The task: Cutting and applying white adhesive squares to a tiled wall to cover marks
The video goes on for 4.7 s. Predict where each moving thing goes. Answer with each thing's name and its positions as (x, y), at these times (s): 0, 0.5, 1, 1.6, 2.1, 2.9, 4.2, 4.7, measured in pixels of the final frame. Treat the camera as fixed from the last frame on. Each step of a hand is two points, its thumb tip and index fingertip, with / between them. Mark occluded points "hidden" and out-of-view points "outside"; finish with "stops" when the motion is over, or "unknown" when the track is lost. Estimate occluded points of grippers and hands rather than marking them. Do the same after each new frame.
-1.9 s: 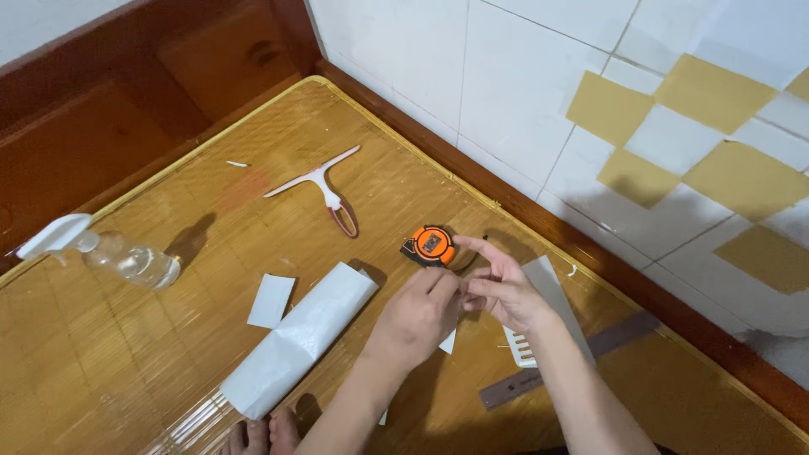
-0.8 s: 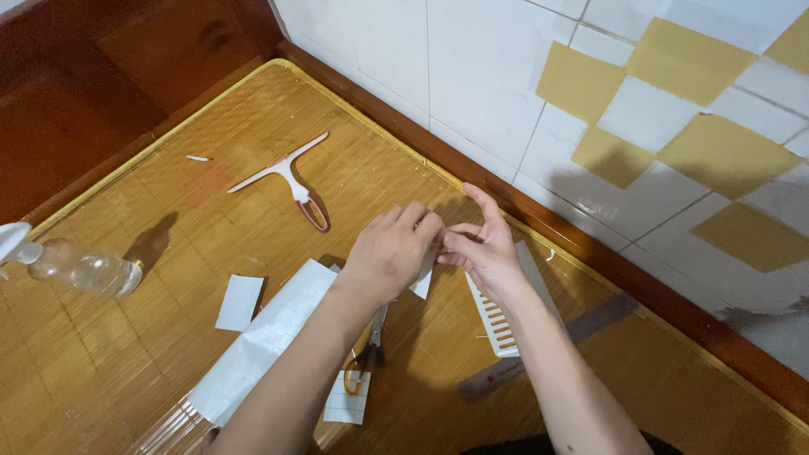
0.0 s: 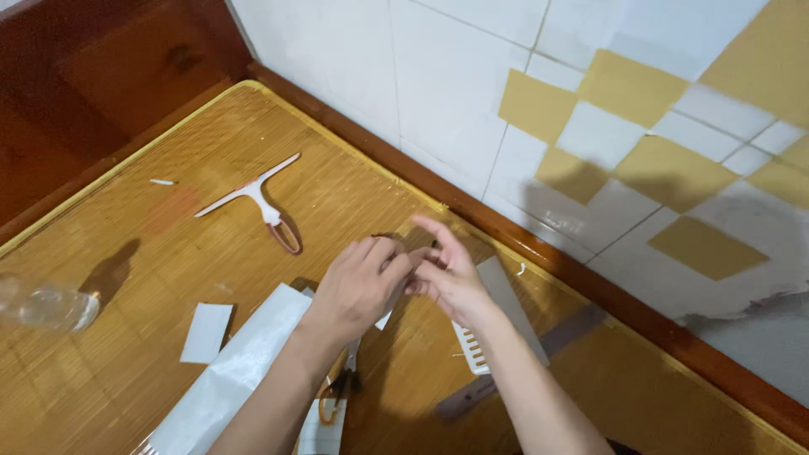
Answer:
white adhesive square: (386, 311) (411, 309) (418, 264) (436, 256) (431, 262) (418, 257) (590, 18) (579, 7)
left hand: (410, 272)/(400, 275) (405, 263)/(408, 268) (405, 258)/(391, 228) (407, 258)/(387, 231) (415, 268)/(386, 227) (402, 258)/(380, 235) (556, 33)/(541, 32) (555, 19)/(535, 28)
right hand: (410, 264)/(418, 219) (417, 262)/(415, 225) (413, 271)/(411, 246) (418, 252)/(412, 247) (423, 254)/(432, 252) (434, 241)/(425, 242) (589, 29)/(599, 35) (597, 23)/(606, 26)

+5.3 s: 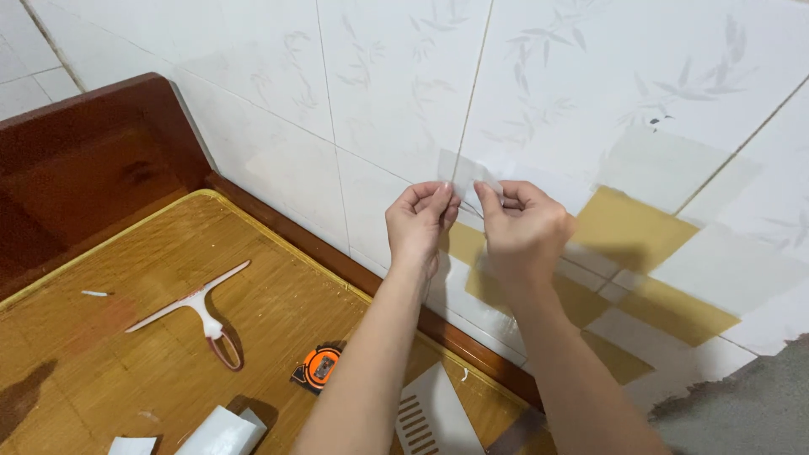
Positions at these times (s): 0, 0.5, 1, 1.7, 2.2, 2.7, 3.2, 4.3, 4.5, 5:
thin white paper sliver: hidden hidden hidden hidden hidden hidden (442, 185) (415, 370) (346, 400) outside
left hand: (450, 184)/(445, 187) (443, 185)/(437, 182) (442, 168)/(438, 159) (437, 177)/(435, 171) (436, 180)/(433, 173) (433, 182)/(417, 175) (483, 268)/(458, 191) (390, 416)/(401, 386) outside/(330, 438) outside
right hand: (484, 188)/(489, 190) (484, 186)/(490, 188) (490, 178)/(501, 181) (491, 186)/(516, 184) (491, 186)/(518, 183) (493, 190)/(516, 187) (494, 191)/(519, 186) (428, 356)/(414, 354) (357, 402)/(343, 396) outside

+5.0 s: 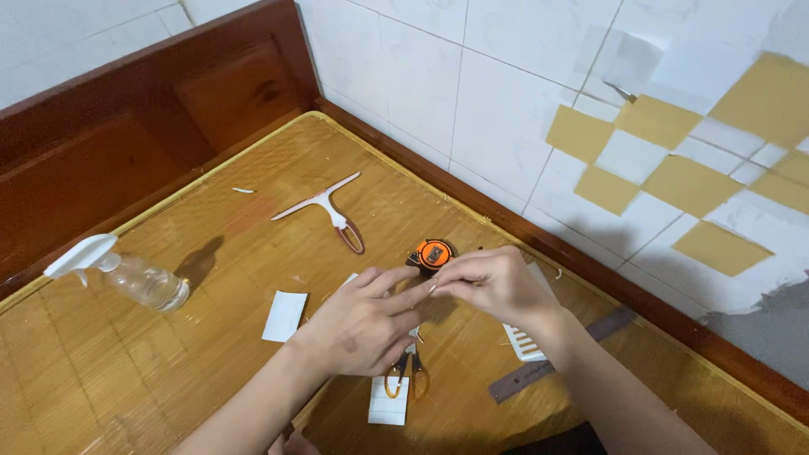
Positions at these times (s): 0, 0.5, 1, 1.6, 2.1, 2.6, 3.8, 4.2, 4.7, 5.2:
thin white paper sliver: (432, 289) (416, 284) (450, 284) (476, 299) (492, 310) hidden (486, 279) (428, 259) (404, 313) (387, 352)
left hand: (416, 340)/(416, 317) (408, 342)/(409, 325) (444, 322)/(440, 314) (449, 328)/(443, 329) (489, 308)/(496, 306) (471, 288)/(478, 286) (477, 282)/(489, 272) (422, 275)/(435, 273) (389, 311)/(384, 313) (379, 343)/(382, 345)
right hand: (435, 292)/(436, 286) (423, 287)/(427, 287) (471, 287)/(472, 285) (482, 302)/(492, 304) (486, 315)/(499, 305) (511, 279)/(506, 264) (489, 273)/(497, 258) (434, 273)/(437, 261) (417, 304)/(414, 291) (435, 326)/(423, 329)

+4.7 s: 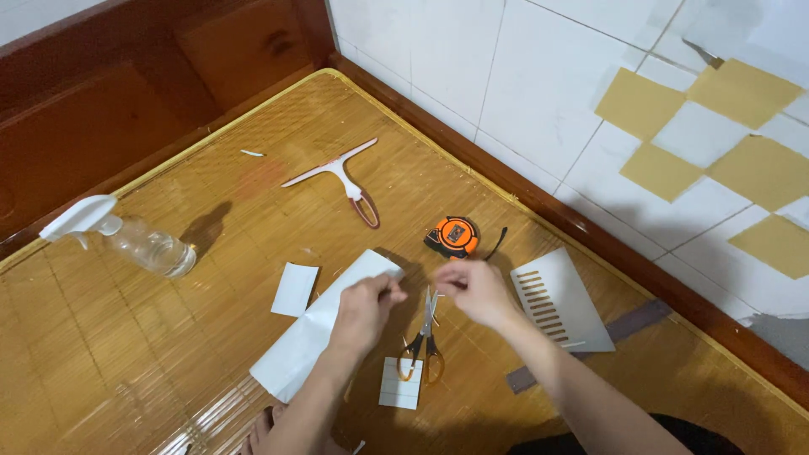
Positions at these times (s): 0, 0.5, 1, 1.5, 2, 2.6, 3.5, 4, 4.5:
white slotted plastic scraper: (559, 305) (559, 305) (559, 305) (550, 296) (553, 292) (573, 299) (678, 22) (704, 9) (708, 8)
thin white paper sliver: (423, 302) (400, 338) (410, 343) hidden hidden hidden hidden hidden hidden
left hand: (404, 296)/(399, 298) (391, 328)/(394, 329) (491, 334)/(492, 294) (551, 329)/(517, 267) (571, 321)/(513, 264) (588, 332)/(530, 261) (640, 107)/(653, 38) (680, 98)/(685, 31) (694, 89)/(686, 23)
right hand: (435, 290)/(432, 276) (452, 314)/(439, 316) (580, 265)/(573, 266) outside/(775, 19) (808, 73)/outside outside (803, 81)/(796, 8) (805, 81)/(802, 5) (805, 78)/(792, 5)

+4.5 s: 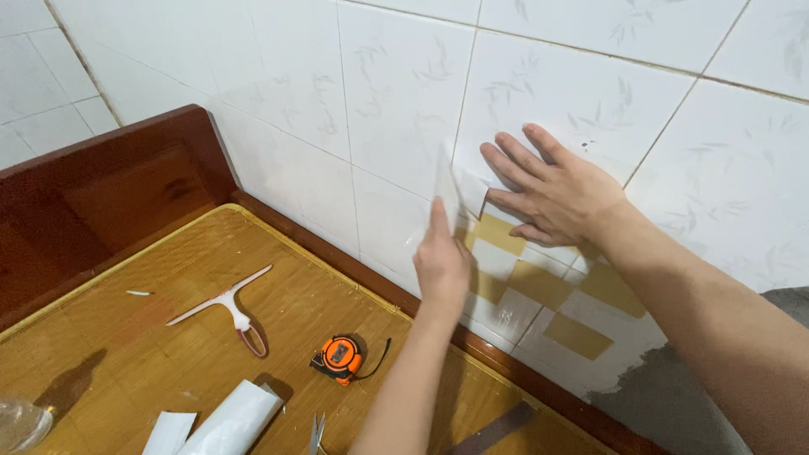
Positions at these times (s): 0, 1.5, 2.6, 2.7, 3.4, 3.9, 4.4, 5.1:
white slotted plastic scraper: (446, 193) (465, 195) (461, 204) (478, 214) (453, 208) (450, 205) (443, 202) (453, 205)
left hand: (453, 242)/(440, 200) (466, 251)/(449, 199) (462, 267)/(444, 209) (465, 273)/(455, 210) (457, 262)/(444, 213) (457, 256)/(440, 210) (452, 248)/(437, 208) (462, 259)/(445, 210)
right hand: (516, 232)/(493, 191) (527, 231)/(479, 193) (512, 235)/(490, 187) (514, 234)/(492, 187) (512, 237)/(480, 194) (511, 239)/(477, 200) (513, 237)/(459, 197) (507, 243)/(487, 194)

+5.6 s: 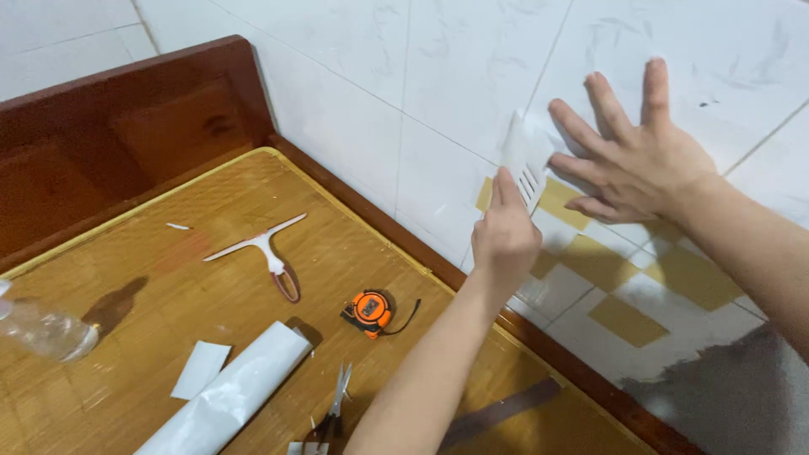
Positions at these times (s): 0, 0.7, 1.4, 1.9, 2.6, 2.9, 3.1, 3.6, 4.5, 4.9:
white slotted plastic scraper: (523, 164) (538, 171) (542, 175) (546, 174) (531, 167) (543, 171) (526, 169) (527, 162) (541, 174) (525, 165)
left hand: (526, 220)/(505, 170) (532, 228)/(513, 174) (528, 233)/(511, 170) (529, 237)/(522, 171) (519, 229)/(511, 169) (518, 231)/(518, 169) (513, 228)/(507, 168) (514, 227)/(510, 165) (522, 236)/(518, 168) (524, 234)/(509, 173)
right hand: (566, 211)/(562, 152) (565, 205)/(564, 154) (563, 203)/(570, 154) (574, 198)/(561, 153) (570, 200)/(553, 154) (570, 199)/(564, 154) (570, 201)/(555, 155) (571, 200)/(545, 152) (574, 196)/(548, 147) (559, 195)/(541, 152)

